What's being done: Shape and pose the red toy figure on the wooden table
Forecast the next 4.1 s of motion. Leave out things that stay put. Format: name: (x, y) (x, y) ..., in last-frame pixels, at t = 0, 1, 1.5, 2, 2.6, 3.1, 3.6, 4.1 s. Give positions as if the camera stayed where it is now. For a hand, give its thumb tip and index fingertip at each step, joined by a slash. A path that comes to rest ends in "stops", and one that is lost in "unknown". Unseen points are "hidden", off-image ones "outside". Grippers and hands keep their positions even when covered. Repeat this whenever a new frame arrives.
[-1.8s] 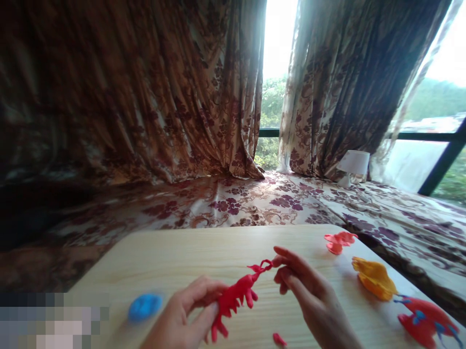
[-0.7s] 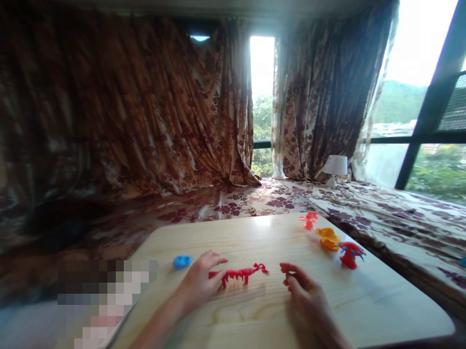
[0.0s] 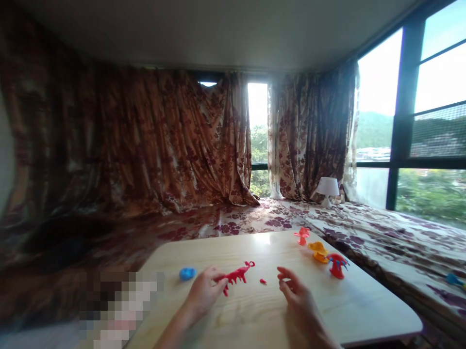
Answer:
red many-legged clay figure: (236, 275) (237, 317) (231, 330) (226, 327) (225, 330) (227, 337) (229, 340) (232, 339)
left hand: (229, 280)/(231, 286) (238, 318)/(242, 310) (231, 316)/(238, 326) (222, 310)/(234, 327) (223, 307)/(232, 320) (230, 312)/(237, 322) (230, 318)/(236, 322) (235, 314)/(238, 314)
right hand: (279, 283)/(275, 274) (249, 302)/(241, 302) (243, 304)/(236, 313) (252, 307)/(242, 300) (253, 298)/(249, 292) (237, 308)/(228, 312) (231, 305)/(239, 315) (237, 304)/(236, 311)

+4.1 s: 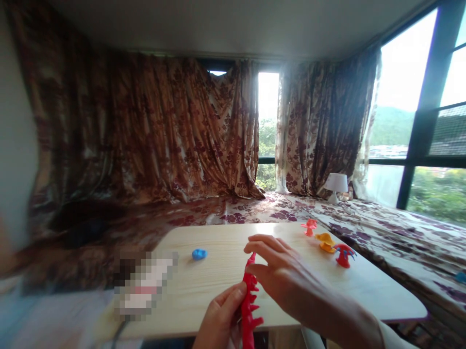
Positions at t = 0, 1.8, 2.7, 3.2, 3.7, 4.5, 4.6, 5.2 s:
red many-legged clay figure: (248, 303) (253, 297) (249, 289) (247, 285) (247, 288) (242, 254) (244, 258) (239, 271)
left hand: (250, 284)/(251, 285) (249, 290)/(256, 299) unknown
right hand: (253, 274)/(253, 281) (260, 279)/(257, 293) (264, 266)/(262, 282) (254, 276)/(253, 287) (253, 271)/(253, 288) (282, 265)/(277, 266) stops

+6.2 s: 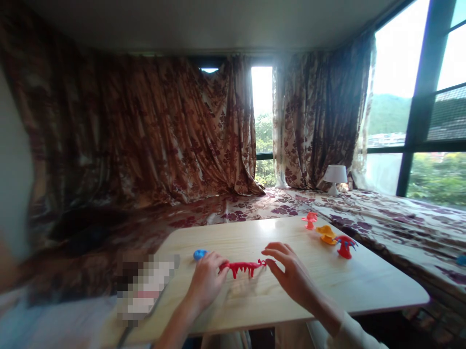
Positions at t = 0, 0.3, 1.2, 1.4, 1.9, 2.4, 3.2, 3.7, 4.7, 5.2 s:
red many-legged clay figure: (242, 267) (247, 263) (256, 273) (256, 275) (254, 279) (253, 280) (248, 266) (237, 269) (239, 273) (239, 273)
left hand: (228, 267)/(233, 267) (239, 259)/(243, 255) (244, 275)/(247, 281) (241, 275)/(244, 278) (241, 271)/(244, 275) (242, 272)/(245, 271) (237, 276)/(239, 271) (207, 285)/(210, 278) (213, 275)/(213, 272) (213, 276)/(215, 273)
right hand: (268, 260)/(260, 255) (249, 261)/(243, 259) (254, 267)/(246, 270) (253, 268)/(244, 271) (250, 272)/(242, 276) (249, 272)/(243, 276) (249, 267)/(242, 271) (238, 266)/(235, 274) (274, 258)/(270, 260) (271, 264)/(264, 260)

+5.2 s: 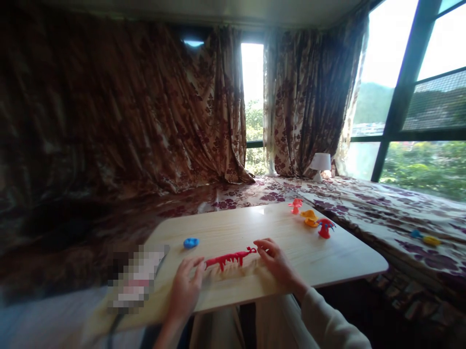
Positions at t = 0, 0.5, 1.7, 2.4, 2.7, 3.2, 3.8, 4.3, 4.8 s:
red many-legged clay figure: (229, 259) (229, 259) (226, 257) (296, 207) (287, 215) (289, 217) (291, 219) (291, 219) (268, 225)
small red clay piece: (260, 245) (260, 245) (260, 245) (260, 245) (260, 245) (260, 245) (266, 244) (282, 247) (290, 243)
left hand: (203, 263)/(205, 260) (202, 264)/(205, 260) (202, 264)/(203, 261) (201, 265)/(202, 260) (200, 266)/(201, 261) (201, 266)/(201, 261) (201, 265)/(202, 261) (263, 222)/(261, 219) unknown
right hand: (258, 248)/(252, 245) (260, 243)/(257, 244) (237, 256)/(232, 258) (297, 210)/(296, 206) (286, 211)/(287, 207) unknown

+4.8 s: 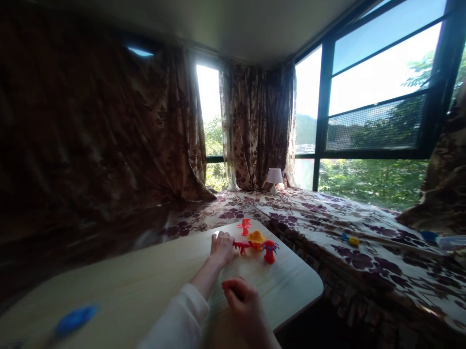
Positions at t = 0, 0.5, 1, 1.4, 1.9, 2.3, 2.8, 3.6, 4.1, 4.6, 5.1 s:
red many-legged clay figure: (205, 261) (169, 278) (145, 312) (139, 316) (139, 316) (139, 316) (139, 316) (139, 316) (134, 309) outside outside
small red clay piece: (225, 286) (218, 292) (175, 311) (165, 327) hidden hidden hidden hidden outside stops
right hand: (226, 290)/(218, 291) (217, 291)/(215, 287) (177, 307)/(177, 318) (165, 323)/(168, 332) (155, 339)/(160, 337) (170, 319)/(177, 313) (167, 322)/(174, 323) (163, 341)/(150, 340) (120, 312)/(126, 309) outside outside

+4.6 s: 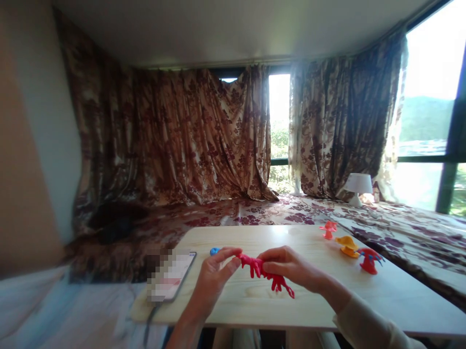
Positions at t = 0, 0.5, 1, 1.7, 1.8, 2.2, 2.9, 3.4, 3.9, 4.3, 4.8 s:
red many-legged clay figure: (264, 269) (260, 272) (262, 272) (261, 255) (259, 253) (257, 256) (257, 259) (253, 255) (252, 250) stops
left hand: (240, 258)/(241, 252) (239, 258)/(240, 256) (243, 258)/(245, 261) (238, 249)/(240, 246) (243, 251)/(244, 247) (249, 251)/(248, 247) (250, 252)/(249, 249) (242, 249)/(242, 248) (225, 258)/(222, 252) (227, 261)/(225, 257) (243, 252)/(243, 249)
right hand: (259, 266)/(255, 272) (254, 264)/(250, 272) (255, 264)/(249, 272) (257, 248)/(251, 251) (256, 247)/(250, 249) (255, 252)/(249, 249) (253, 250)/(249, 255) (259, 259)/(255, 255) (254, 247)/(253, 248) (254, 249)/(255, 249) (253, 246)/(249, 249)

